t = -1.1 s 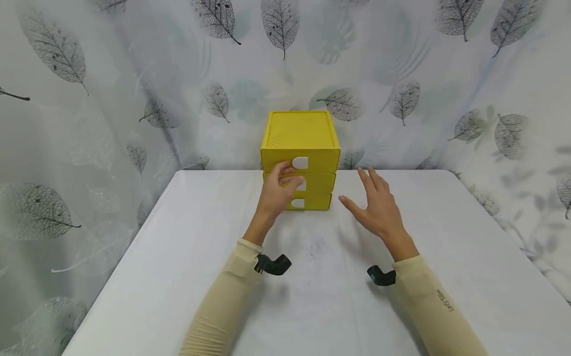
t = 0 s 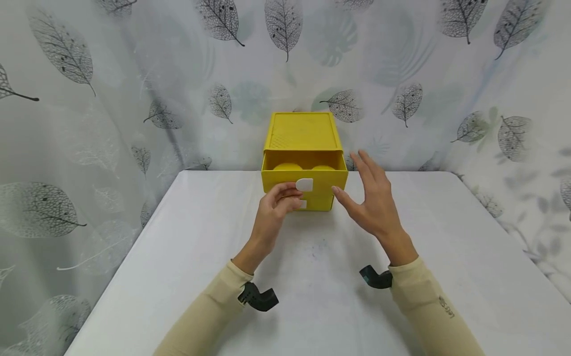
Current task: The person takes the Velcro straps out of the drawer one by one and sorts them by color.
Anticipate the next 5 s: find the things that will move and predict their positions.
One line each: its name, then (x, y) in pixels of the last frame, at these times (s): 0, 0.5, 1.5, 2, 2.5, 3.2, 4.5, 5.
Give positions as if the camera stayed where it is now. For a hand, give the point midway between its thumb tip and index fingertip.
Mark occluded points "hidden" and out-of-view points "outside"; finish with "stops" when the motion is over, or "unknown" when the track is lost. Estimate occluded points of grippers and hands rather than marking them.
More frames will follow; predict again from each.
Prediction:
yellow plastic drawer with white tab: (304, 174) (306, 180) (304, 192) (305, 196) stops
yellow Velcro strap roll: (322, 168) (322, 168) (322, 168) (322, 168) (322, 168) (322, 220) (319, 201) (332, 192)
left hand: (300, 192) (301, 206) (299, 235) (300, 250) stops
right hand: (346, 173) (344, 172) (341, 180) (331, 201) (331, 214) (328, 220) (326, 201) (338, 192)

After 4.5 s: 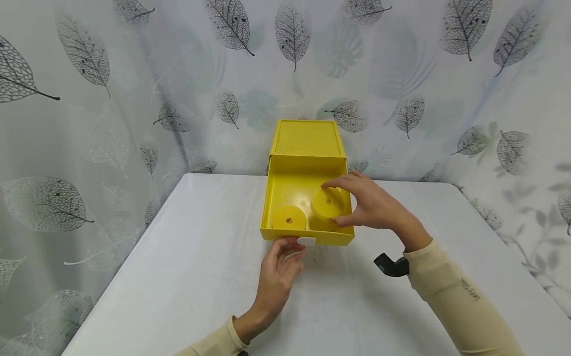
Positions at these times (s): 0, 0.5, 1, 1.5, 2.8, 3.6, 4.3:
yellow Velcro strap roll: (327, 203) (341, 194) (358, 184) (372, 182) (368, 199) (361, 213) (360, 212)
right hand: (331, 205) (343, 197) (359, 187) (374, 184) (369, 200) (365, 213) (363, 212)

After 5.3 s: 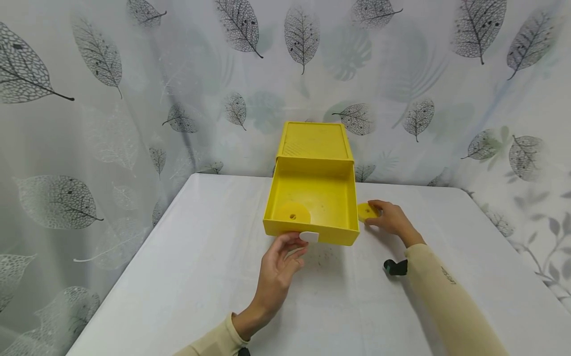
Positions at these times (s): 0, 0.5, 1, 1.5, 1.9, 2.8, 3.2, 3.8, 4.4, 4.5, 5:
yellow Velcro strap roll: (293, 215) (293, 215) (293, 215) (293, 215) (293, 215) (294, 213) (295, 214) (296, 211) (311, 187) (316, 184) (331, 179)
right hand: (370, 213) (370, 177) (351, 164) (315, 196) (306, 213) (298, 217) (299, 217) (301, 214) (319, 191) (323, 188) (338, 181)

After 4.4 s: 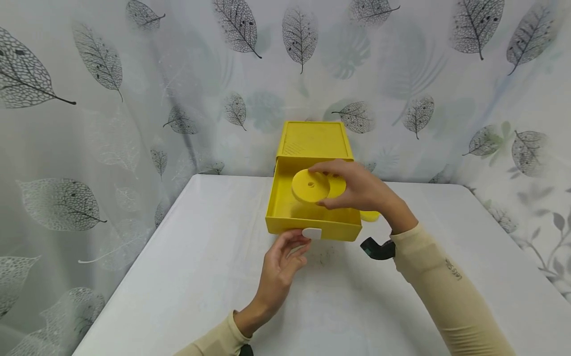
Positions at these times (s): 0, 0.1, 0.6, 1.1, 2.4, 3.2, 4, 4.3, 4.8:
yellow plastic drawer with white tab: (314, 201) (314, 201) (315, 200) (314, 199) (315, 189) (315, 183) (315, 178) (315, 177) (315, 172)
yellow Velcro strap roll: (310, 186) (315, 183) (330, 178) (345, 166) (396, 163) (404, 174) (404, 187) (402, 193) (400, 197)
left hand: (307, 244) (307, 244) (307, 244) (307, 242) (311, 216) (313, 203) (314, 194) stops
right hand: (318, 190) (322, 186) (337, 180) (353, 168) (399, 164) (407, 175) (407, 188) (406, 193) (405, 199)

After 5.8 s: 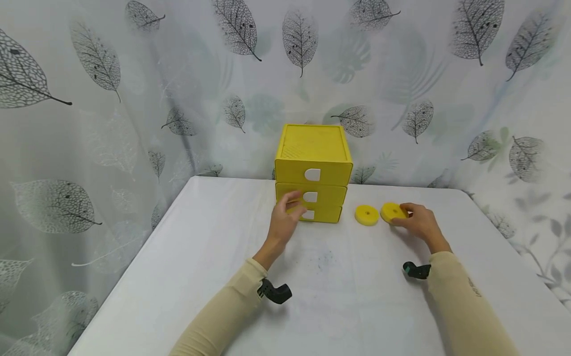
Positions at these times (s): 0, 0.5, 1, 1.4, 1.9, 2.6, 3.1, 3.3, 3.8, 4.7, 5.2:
yellow plastic drawer with white tab: (311, 195) (311, 194) (313, 194) (311, 196) (311, 200) (313, 205) (314, 207) (314, 208) (315, 212) (317, 218) (318, 218)
green Velcro strap roll: hidden hidden hidden hidden hidden (328, 206) (328, 206) (328, 206) (328, 206) (328, 206) (332, 220)
left hand: (306, 200) (307, 202) (308, 203) (308, 204) (306, 210) (306, 219) (307, 223) (307, 223) (306, 232) (309, 244) (310, 248)
right hand: (400, 214) (396, 207) (374, 181) (356, 174) (339, 180) (336, 184) (334, 186) (333, 187) (330, 193) (327, 214) (326, 217)

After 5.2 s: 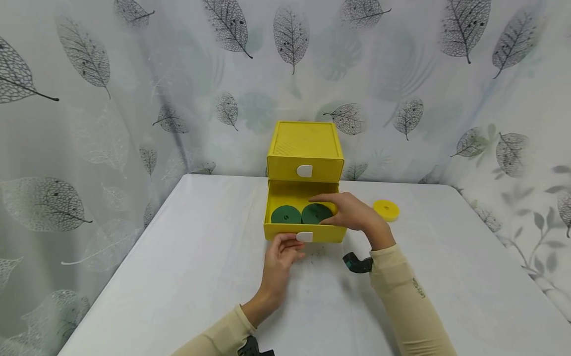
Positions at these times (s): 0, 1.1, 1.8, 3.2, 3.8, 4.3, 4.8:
green Velcro strap roll: (317, 215) (317, 214) (315, 218) (320, 204) (327, 200) (337, 197) (345, 194)
right hand: (318, 213) (320, 217) (315, 220) (323, 209) (330, 205) (336, 202) (345, 200)

